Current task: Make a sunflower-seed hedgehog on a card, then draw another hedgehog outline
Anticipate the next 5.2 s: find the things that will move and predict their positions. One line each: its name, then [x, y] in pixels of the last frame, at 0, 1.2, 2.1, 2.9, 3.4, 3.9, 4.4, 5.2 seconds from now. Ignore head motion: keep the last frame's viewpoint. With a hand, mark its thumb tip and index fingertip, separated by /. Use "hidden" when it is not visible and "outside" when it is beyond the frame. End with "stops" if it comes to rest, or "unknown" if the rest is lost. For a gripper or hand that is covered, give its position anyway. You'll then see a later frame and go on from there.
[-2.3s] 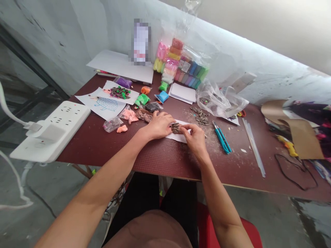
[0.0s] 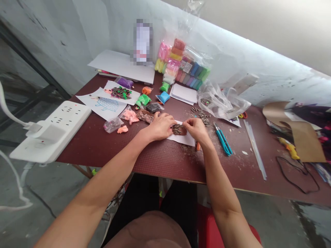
left hand: [170, 129]/[177, 127] [170, 129]/[176, 126] [170, 130]/[176, 122] [172, 134]/[176, 122] [173, 137]/[176, 124] stops
right hand: [184, 124]/[183, 128] [181, 123]/[180, 126] [193, 123]/[191, 122] [194, 110]/[193, 109] [195, 112]/[192, 113] [187, 124]/[184, 125] [184, 125]/[182, 125] [183, 125]/[180, 127]

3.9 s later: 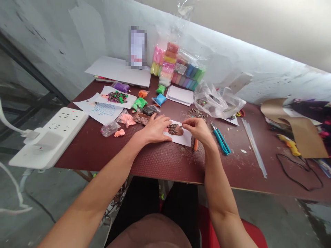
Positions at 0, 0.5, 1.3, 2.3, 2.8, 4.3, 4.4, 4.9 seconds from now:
striped sunflower seed: hidden hidden hidden hidden [188, 122] [177, 129] stops
right hand: [184, 125]/[181, 126] [181, 126]/[179, 126] [179, 126]/[177, 128] [192, 113]/[190, 113] [193, 122]/[189, 121] [179, 129]/[178, 130] stops

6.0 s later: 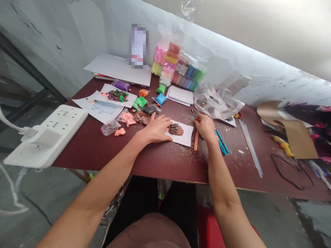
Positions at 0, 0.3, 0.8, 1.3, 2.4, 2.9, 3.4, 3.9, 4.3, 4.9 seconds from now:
striped sunflower seed: [193, 119] [190, 123] [184, 130] [182, 132] [178, 130] hidden hidden hidden hidden hidden
right hand: [196, 121]/[195, 120] [193, 123]/[190, 124] [185, 129]/[185, 130] [184, 132]/[183, 133] [179, 130]/[180, 135] [196, 126]/[194, 126] [199, 121]/[197, 122] [181, 135]/[181, 137] [180, 133]/[179, 136] [179, 133]/[179, 138]

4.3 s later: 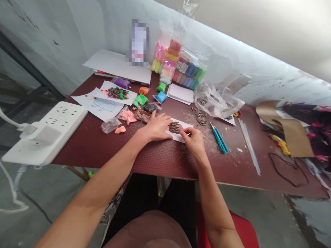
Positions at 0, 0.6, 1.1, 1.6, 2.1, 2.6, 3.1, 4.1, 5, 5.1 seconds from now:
striped sunflower seed: hidden hidden hidden hidden hidden [190, 122] [184, 131] [179, 130] hidden hidden
left hand: [171, 136]/[173, 126] [171, 136]/[172, 126] [172, 136]/[172, 126] [171, 137]/[173, 124] [170, 128]/[175, 122] [172, 134]/[173, 124] stops
right hand: [180, 131]/[179, 134] [179, 131]/[179, 136] [178, 131]/[178, 136] [201, 126]/[198, 127] [198, 118]/[195, 119] [192, 120]/[190, 124] [186, 131]/[185, 134] [180, 129]/[180, 135] [200, 116]/[198, 114] [199, 116]/[198, 115]

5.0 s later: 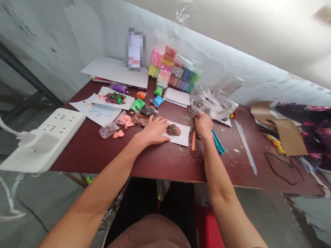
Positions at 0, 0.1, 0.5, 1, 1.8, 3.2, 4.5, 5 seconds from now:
right hand: [196, 118]/[195, 116] [196, 118]/[195, 118] [196, 116]/[195, 116] [182, 124]/[179, 124] [180, 125]/[179, 128] [179, 125]/[178, 129] [174, 125]/[178, 126] [173, 126]/[178, 127]

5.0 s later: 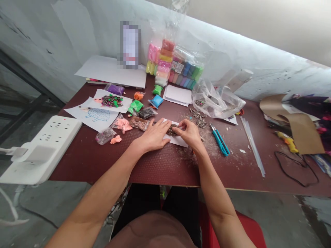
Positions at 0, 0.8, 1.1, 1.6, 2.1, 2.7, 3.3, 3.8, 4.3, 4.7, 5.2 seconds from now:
right hand: [173, 128]/[178, 128] [172, 129]/[179, 128] [177, 127]/[183, 127] [176, 128]/[183, 128] [175, 131]/[182, 129] [171, 131]/[180, 128] [171, 129]/[180, 128] [174, 128]/[180, 127] [197, 124]/[195, 121] [198, 122]/[196, 123] [183, 128]/[180, 128]

